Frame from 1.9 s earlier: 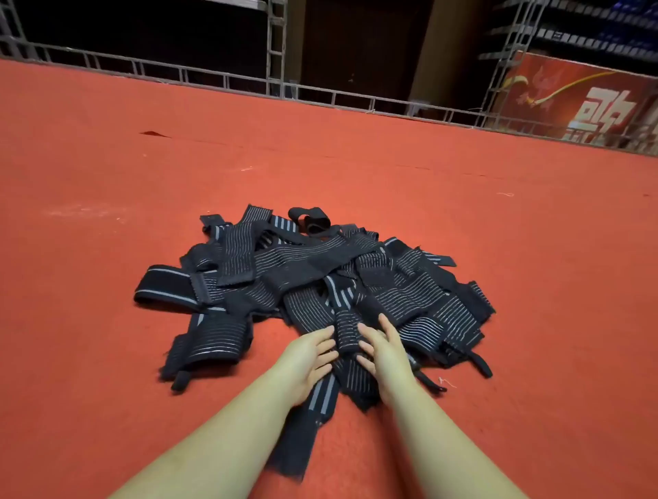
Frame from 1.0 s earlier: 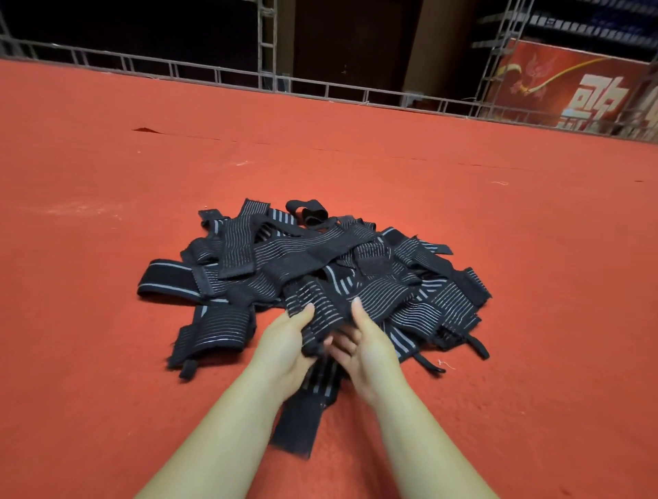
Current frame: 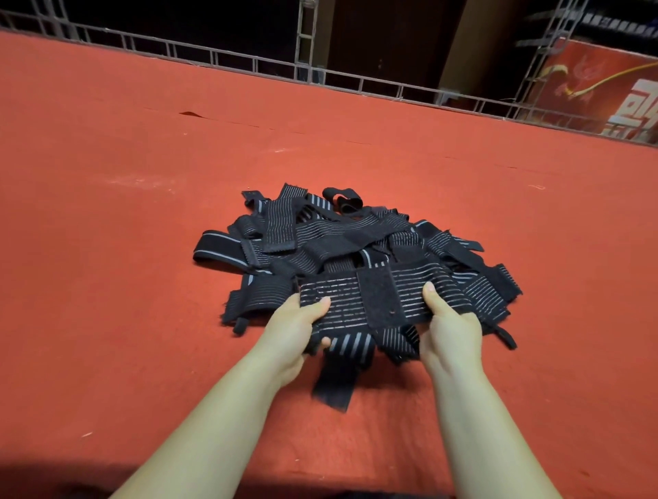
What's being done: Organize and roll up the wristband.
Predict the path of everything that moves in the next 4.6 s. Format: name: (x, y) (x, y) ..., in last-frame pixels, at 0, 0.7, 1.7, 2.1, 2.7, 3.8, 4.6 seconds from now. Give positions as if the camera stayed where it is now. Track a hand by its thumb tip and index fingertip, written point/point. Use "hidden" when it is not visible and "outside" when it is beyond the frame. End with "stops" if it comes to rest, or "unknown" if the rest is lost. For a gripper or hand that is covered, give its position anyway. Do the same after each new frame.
black pinstriped wristband: (378, 298) (356, 351) (328, 324) (317, 353) (326, 348) (358, 368) (389, 399)
left hand: (331, 300)/(336, 294) (333, 304)/(350, 285) (255, 275)/(265, 280) (218, 325)/(225, 332) (194, 341)/(194, 350) (233, 320)/(239, 339) (232, 366)/(228, 381)
right hand: (421, 285)/(422, 285) (340, 310)/(340, 285) (344, 325)/(343, 325) (329, 370)/(329, 363) (348, 349)/(352, 354) (370, 358)/(384, 378) (441, 380)/(481, 384)

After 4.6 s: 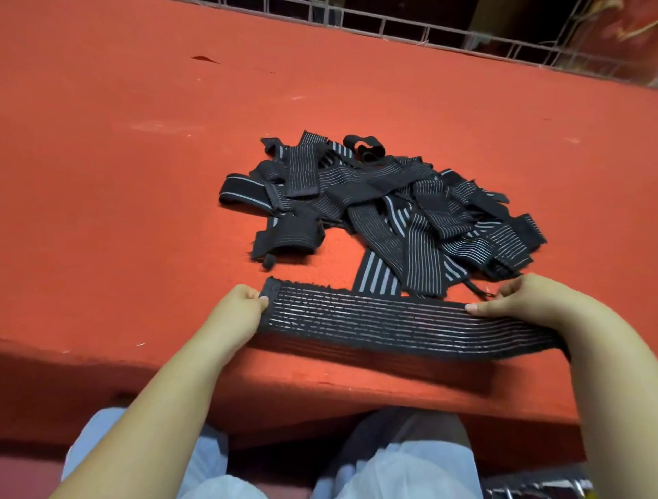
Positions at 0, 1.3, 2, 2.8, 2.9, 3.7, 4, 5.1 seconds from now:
black pinstriped wristband: (411, 326) (442, 358) (415, 348) (384, 343) (386, 344) (388, 357) stops
black pinstriped wristband: (440, 209) (440, 209) (440, 209) (440, 209) (440, 209) (440, 209) (441, 206) (443, 229)
black wrap with wide gray stripes: (377, 276) (323, 244) (342, 245) stops
left hand: (263, 295)/(261, 306) (286, 253)/(277, 248) (270, 290)/(272, 294) (339, 325)/(343, 311) (344, 326)/(356, 311) (418, 275)/(408, 253) (441, 236)/(432, 226) (434, 277)/(441, 267)
right hand: (462, 311)/(500, 314) (401, 268)/(406, 286) (270, 293)/(278, 299) (418, 301)/(433, 318) (451, 307)/(469, 326) (438, 268)/(450, 263) (443, 235)/(458, 216) (444, 236)/(437, 227)

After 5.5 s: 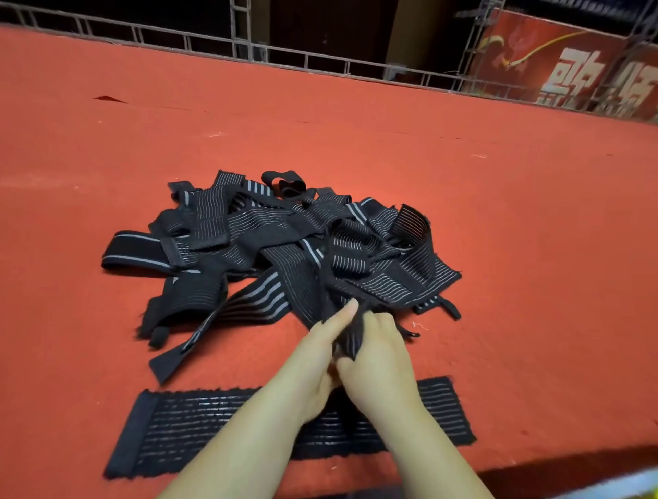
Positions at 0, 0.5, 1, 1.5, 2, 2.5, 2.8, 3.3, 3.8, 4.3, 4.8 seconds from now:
black pinstriped wristband: (347, 324) (343, 356) (308, 340) (333, 340) (341, 376) (329, 398) (295, 416) (253, 448) (246, 442) (245, 437) (287, 421)
left hand: (357, 300)/(375, 314) (329, 344)/(346, 336) (279, 313)/(289, 295) (318, 387)/(335, 356) (257, 323)/(267, 314) (268, 360)/(283, 347) (232, 339)/(243, 342) (185, 414)/(200, 422) (150, 414)/(137, 430) (142, 417)/(125, 430) (138, 418)/(120, 433)
right hand: (343, 352)/(350, 321) (362, 298)/(372, 318) (357, 315)/(349, 341) (334, 295)/(323, 288) (312, 381)/(321, 369) (303, 362)/(312, 324) (276, 372)/(265, 364) (180, 442)/(196, 367) (178, 403)/(203, 399) (172, 403)/(204, 400) (224, 431)/(251, 403)

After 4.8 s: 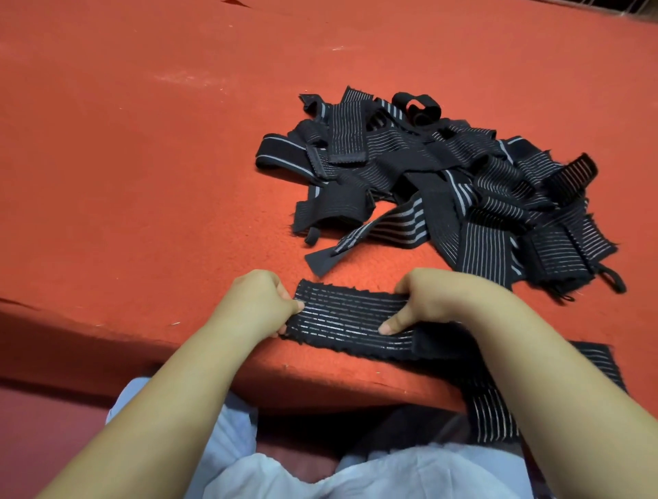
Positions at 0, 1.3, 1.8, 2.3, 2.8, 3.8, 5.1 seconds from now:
black pinstriped wristband: (594, 365) (594, 365) (547, 384) (416, 406) (411, 376) (414, 374) (430, 353)
black pinstriped wristband: (427, 342) (430, 340) (402, 373) (403, 389) (403, 366) (406, 365) (424, 344)
left hand: (298, 301)/(288, 308) (417, 322)/(413, 317) (328, 292)/(319, 294) (413, 274)/(418, 279) (398, 289)/(411, 282) (395, 299)/(418, 292) (407, 300)/(421, 280)
right hand: (377, 332)/(393, 316) (479, 325)/(494, 306) (371, 322)/(387, 321) (424, 291)/(414, 291) (442, 282)/(424, 295) (453, 286)/(422, 291) (451, 290)/(435, 277)

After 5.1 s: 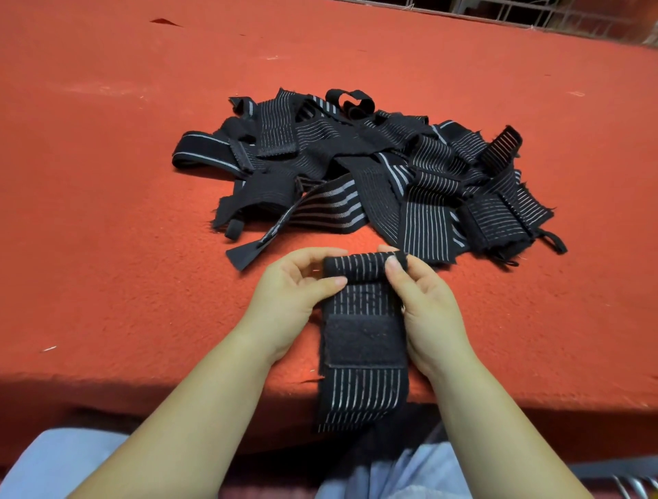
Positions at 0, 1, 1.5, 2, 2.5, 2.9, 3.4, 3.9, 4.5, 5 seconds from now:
black pinstriped wristband: (364, 334) (353, 320) (352, 317) (352, 305) (357, 305) (354, 304) (356, 303) (367, 308) (362, 300) (350, 306)
black pinstriped wristband: (364, 329) (354, 315) (352, 312) (352, 300) (357, 300) (356, 300) (356, 299) (367, 304) (362, 297) (350, 304)
left hand: (343, 283)/(350, 255) (338, 258)/(343, 225) (339, 286)/(347, 275) (343, 294)/(346, 251) (357, 282)/(360, 245) (346, 261)/(354, 234) (341, 295)/(355, 266) (372, 275)/(359, 270) (350, 243)/(362, 271) (341, 259)/(348, 277)
right hand: (384, 262)/(370, 254) (398, 257)/(375, 233) (368, 265)/(359, 253) (371, 277)/(355, 254) (376, 276)/(383, 238) (369, 263)/(372, 239) (370, 248)/(360, 272) (371, 289)/(363, 248) (377, 264)/(369, 273) (361, 277)/(369, 303)

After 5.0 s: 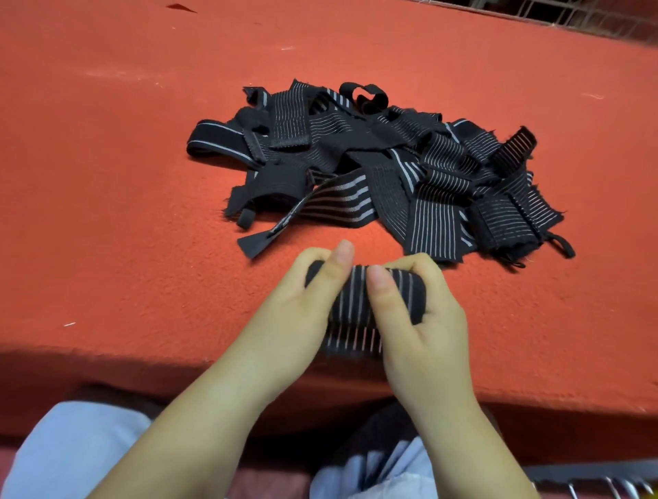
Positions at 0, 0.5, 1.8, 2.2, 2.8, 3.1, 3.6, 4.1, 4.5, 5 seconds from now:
black pinstriped wristband: (360, 298) (368, 305) (367, 322) (349, 277) (393, 251) (447, 247) outside outside outside hidden
black pinstriped wristband: (360, 296) (368, 305) (367, 322) (349, 277) (393, 251) (447, 247) outside outside outside hidden
left hand: (354, 253)/(358, 271) (365, 271)/(366, 282) (386, 285)/(365, 292) (371, 267)/(351, 256) (421, 247)/(420, 234) (421, 249)/(419, 243) (645, 314)/(640, 300) outside (554, 256)/(565, 235) (518, 218)/(512, 216)
right hand: (372, 271)/(377, 297) (383, 289)/(376, 280) (375, 297)/(360, 299) (350, 281)/(368, 251) (390, 243)/(398, 256) (439, 242)/(458, 247) outside outside (594, 250)/(605, 248) (534, 213)/(530, 212)

